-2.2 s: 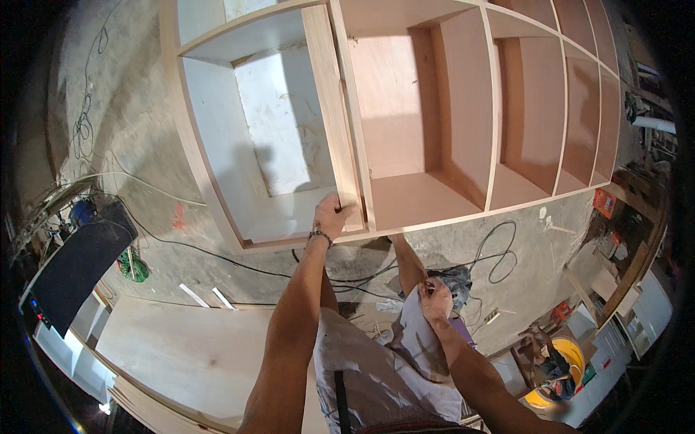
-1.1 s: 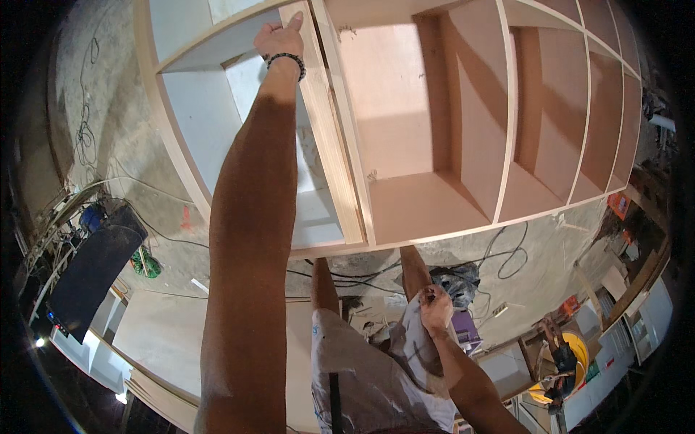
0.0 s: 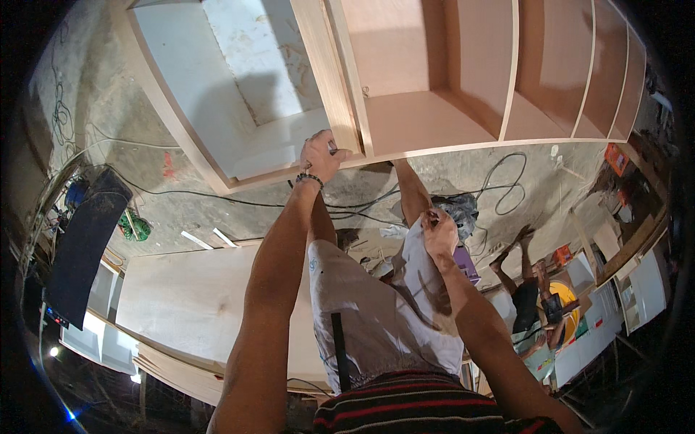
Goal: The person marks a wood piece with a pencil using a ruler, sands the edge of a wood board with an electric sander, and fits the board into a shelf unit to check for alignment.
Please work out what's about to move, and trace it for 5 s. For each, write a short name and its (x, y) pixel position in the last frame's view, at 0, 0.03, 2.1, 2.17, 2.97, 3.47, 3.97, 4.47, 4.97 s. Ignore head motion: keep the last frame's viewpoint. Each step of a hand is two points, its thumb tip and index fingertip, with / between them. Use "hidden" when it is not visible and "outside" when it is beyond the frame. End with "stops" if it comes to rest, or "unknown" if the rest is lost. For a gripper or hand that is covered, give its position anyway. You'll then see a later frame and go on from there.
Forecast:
long light wood strip: (326, 60) (326, 58) (312, 38) (307, 41) (312, 52) (313, 51) (312, 48) (311, 49) (311, 34)
left hand: (347, 153)/(339, 141) (348, 153)/(339, 141) outside outside (346, 121)/(339, 116) (345, 120)/(338, 118) (345, 129)/(338, 118) (347, 139)/(340, 128) (333, 64)/(317, 64)

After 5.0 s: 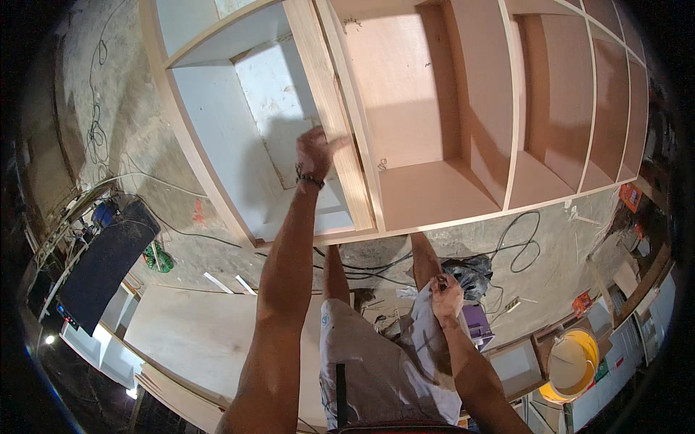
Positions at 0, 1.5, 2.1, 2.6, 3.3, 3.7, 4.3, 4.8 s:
long light wood strip: (331, 112) (331, 121) (331, 135) (346, 163) outside outside outside outside
left hand: (351, 142)/(337, 140) (351, 147)/(332, 154) (337, 159)/(335, 145) (345, 180)/(348, 170) unknown
right hand: (434, 279)/(441, 278) (434, 277)/(440, 276) (407, 224)/(412, 223) (312, 121)/(312, 131) outside outside outside outside

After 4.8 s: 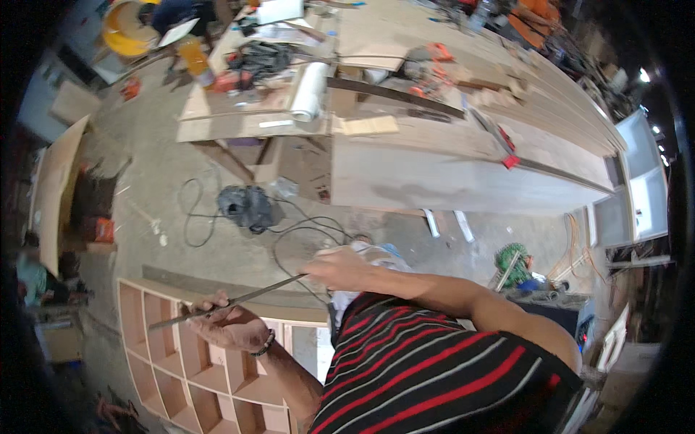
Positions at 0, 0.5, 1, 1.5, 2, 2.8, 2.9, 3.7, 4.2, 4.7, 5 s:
long light wood strip: (261, 291) (258, 298) (244, 415) (230, 353) (173, 314) (99, 246) (94, 242) (80, 190) (61, 156) (81, 133) (80, 134)
left hand: (189, 322)/(187, 300) (173, 350)/(173, 334) outside (181, 308)/(180, 311) (161, 310)/(160, 315) (92, 214)/(89, 217) (90, 209)/(86, 210) (85, 170)/(84, 166) (70, 134)/(69, 133) (83, 123)/(83, 124) (83, 128)/(81, 128)
right hand: (312, 279)/(303, 271) (352, 244)/(343, 237) (329, 177)/(331, 178) (168, 293)/(162, 279) (145, 304)/(146, 304) (92, 213)/(93, 211) (89, 205)/(90, 204) (93, 152)/(96, 155) (123, 96)/(126, 97) (146, 114)/(150, 115) (164, 92)/(169, 88)

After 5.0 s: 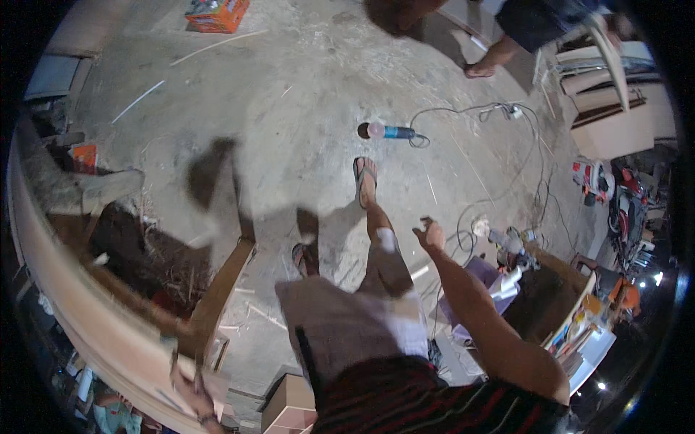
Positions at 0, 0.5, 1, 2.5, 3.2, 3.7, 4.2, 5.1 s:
long light wood strip: (198, 380) (198, 387) (198, 394) (182, 378) stops
blue angle grinder with sanding disc: (391, 131) (391, 129) (361, 172) (219, 417) (201, 393) (204, 377) (231, 325) (237, 348)
left hand: (201, 372)/(180, 359) (178, 395)/(158, 386) (196, 386)/(176, 382) outside/(296, 430) (306, 427)/(285, 404) (286, 415)/(274, 382) (209, 352)/(173, 335) (197, 347)/(175, 338)
right hand: (415, 228)/(424, 217) (390, 134)/(385, 120) (363, 184)/(365, 156) outside/(195, 378) (184, 428)/(162, 363) (163, 404)/(176, 356) (180, 319)/(206, 300) (200, 341)/(215, 335)

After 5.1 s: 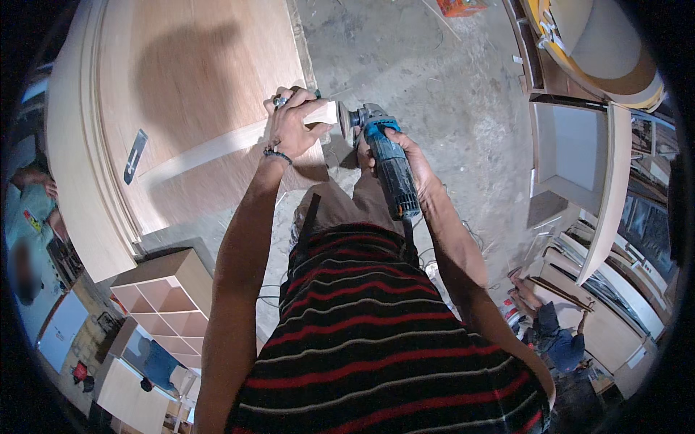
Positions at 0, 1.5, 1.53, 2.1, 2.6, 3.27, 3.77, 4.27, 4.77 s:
long light wood strip: (233, 142) (235, 141) (235, 141) (237, 142) hidden (217, 141) (240, 148) (240, 155) (238, 154)
blue angle grinder with sanding disc: (388, 161) (387, 154) (387, 154) (389, 154) (445, 177) (442, 179) (420, 176) (408, 170) (393, 170)
right hand: (388, 129)/(375, 137) (385, 121)/(372, 131) (385, 121)/(372, 131) (386, 123)/(373, 133) (457, 147)/(440, 148) (457, 155)/(438, 155) (426, 145)/(408, 151) (409, 139)/(395, 145) (393, 141)/(381, 147)

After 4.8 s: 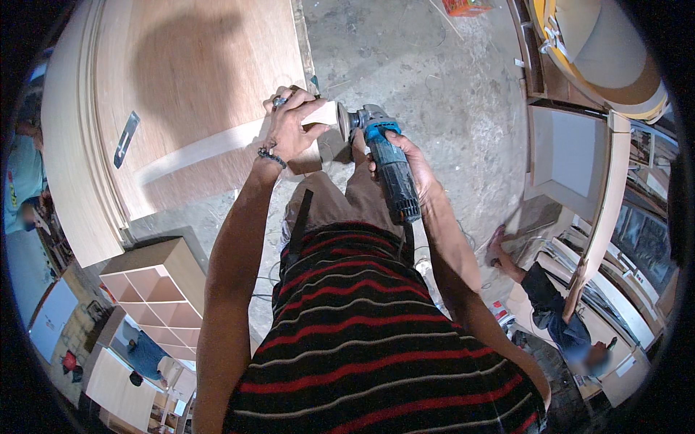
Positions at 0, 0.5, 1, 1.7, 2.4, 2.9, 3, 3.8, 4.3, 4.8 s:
left hand: (322, 128)/(323, 101) (325, 129)/(323, 102) (325, 129)/(324, 103) (326, 131)/(326, 103) (327, 130)/(327, 103) (329, 129)/(327, 105) (329, 129)/(328, 105) (329, 129)/(329, 105) (327, 130)/(326, 105) (338, 130)/(331, 103)

